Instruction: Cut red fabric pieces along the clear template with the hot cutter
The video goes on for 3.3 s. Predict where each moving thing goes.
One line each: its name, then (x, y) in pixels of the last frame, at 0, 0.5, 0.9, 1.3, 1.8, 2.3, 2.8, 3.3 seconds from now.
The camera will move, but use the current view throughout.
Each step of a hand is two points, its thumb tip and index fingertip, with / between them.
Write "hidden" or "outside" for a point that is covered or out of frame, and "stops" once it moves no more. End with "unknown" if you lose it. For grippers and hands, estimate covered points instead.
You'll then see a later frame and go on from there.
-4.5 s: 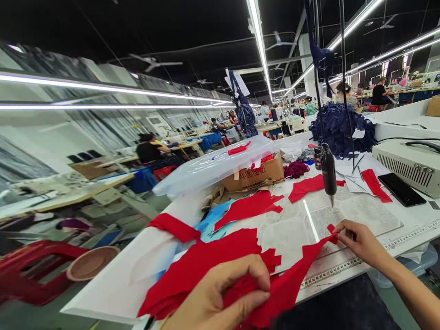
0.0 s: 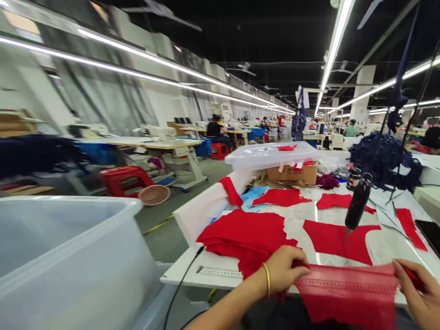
sheer red mesh panel: (347, 295) (343, 262) (338, 252) (338, 248) (337, 248) (334, 247) (336, 245) (335, 238)
left hand: (306, 276)/(307, 276) (313, 242)/(307, 242) (310, 234)/(306, 235) (310, 229)/(307, 229) (309, 227)/(305, 228) (308, 227)/(304, 229) (312, 222)/(310, 222) (323, 261)/(328, 239)
right hand: (392, 270)/(393, 266) (375, 239)/(377, 246) (371, 232)/(372, 238) (367, 228)/(368, 232) (381, 219)/(379, 214) (378, 235)/(380, 239) (385, 220)/(383, 222) (339, 206)/(352, 189)

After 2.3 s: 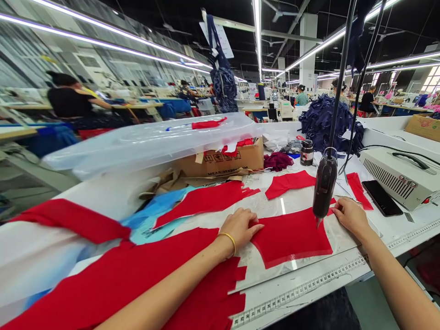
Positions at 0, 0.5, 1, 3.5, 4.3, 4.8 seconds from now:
black hot cutter: (325, 185) (325, 185) (325, 185) hidden (353, 191) (321, 200)
left hand: (259, 225)/(254, 229) (262, 218)/(261, 219) (281, 259)/(285, 231) (313, 275)/(318, 241) (315, 285)/(319, 246) (239, 269)/(275, 243)
right hand: (334, 209)/(336, 212) (340, 192)/(338, 194) (289, 196)/(303, 170) unknown

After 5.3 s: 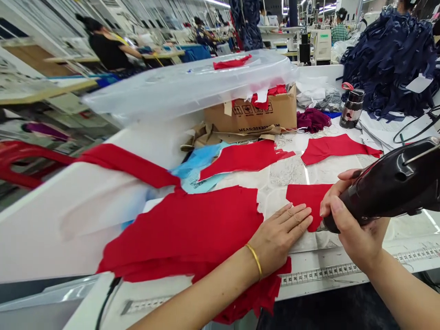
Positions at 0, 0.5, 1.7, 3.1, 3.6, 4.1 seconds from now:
black hot cutter: (385, 188) (380, 193) (434, 197) (367, 150) (340, 143) (317, 138)
left hand: (289, 231)/(313, 220) (289, 232)/(311, 218) (279, 222)/(301, 208) (281, 231)/(304, 217) (289, 233)/(304, 218) (289, 235)/(304, 219)
right hand: (326, 195)/(343, 179) (329, 195)/(344, 183) (390, 191)/(403, 179) (327, 156)/(336, 148) unknown

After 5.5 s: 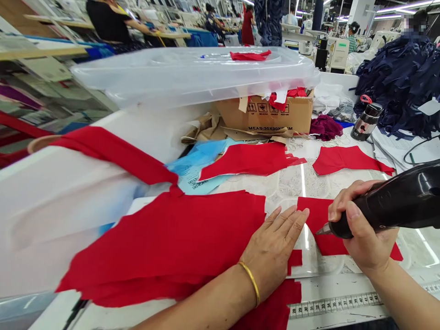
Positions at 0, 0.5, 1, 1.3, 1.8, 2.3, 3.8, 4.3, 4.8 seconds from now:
black hot cutter: hidden hidden (396, 144) (420, 151) outside outside outside outside outside
left hand: (280, 243)/(308, 214) (294, 252)/(318, 235) (292, 253)/(314, 231) (296, 251)/(313, 229) (305, 251)/(311, 229) (306, 255)/(319, 226) (372, 231)/(380, 219) (363, 239)/(377, 221) (365, 239)/(381, 222)
right hand: (339, 203)/(354, 195) (344, 164)/(354, 157) (336, 162)/(344, 160) (364, 162)/(372, 156) (382, 162)/(388, 155) (392, 162)/(395, 156) (419, 157)/(426, 159) (419, 156)/(425, 159) (428, 154)/(437, 156)

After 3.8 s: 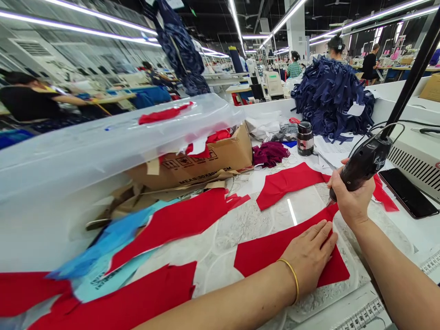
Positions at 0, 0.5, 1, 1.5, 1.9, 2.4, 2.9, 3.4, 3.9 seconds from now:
black hot cutter: (362, 166) (365, 162) (376, 154) (380, 159) hidden hidden hidden hidden hidden
red fabric panel: (289, 252) (289, 252) (289, 252) (304, 247) (243, 320) outside outside outside outside
sheer red mesh panel: (289, 253) (289, 253) (289, 253) (304, 247) (243, 320) outside outside outside outside
left hand: (329, 253)/(336, 234) (324, 264)/(336, 236) (325, 265)/(338, 237) (266, 249)/(261, 253) outside/(227, 325) unknown
right hand: (330, 171)/(342, 169) (332, 170)/(342, 168) (340, 164)/(350, 163) (334, 168)/(346, 165) (319, 211)/(336, 217) (258, 252)/(231, 248) (251, 247)/(249, 257) outside (286, 304)/(285, 310)

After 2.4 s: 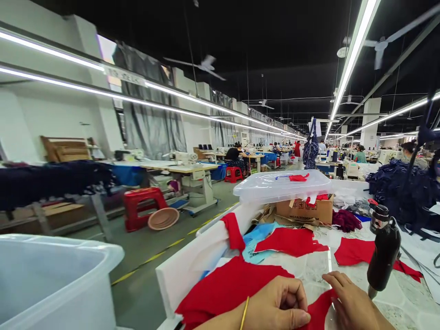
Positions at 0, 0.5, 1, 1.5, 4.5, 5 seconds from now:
red fabric panel: (315, 316) (283, 313) (257, 306) (262, 312) hidden hidden
sheer red mesh panel: (315, 316) (283, 313) (257, 306) (262, 312) hidden hidden
left hand: (321, 326)/(299, 316) (253, 297)/(262, 288) (198, 293)/(218, 292) (277, 278)/(282, 283) (315, 282)/(317, 282) (324, 258)/(322, 250)
right hand: (339, 297)/(319, 279) (337, 285)/(334, 294) outside outside unknown

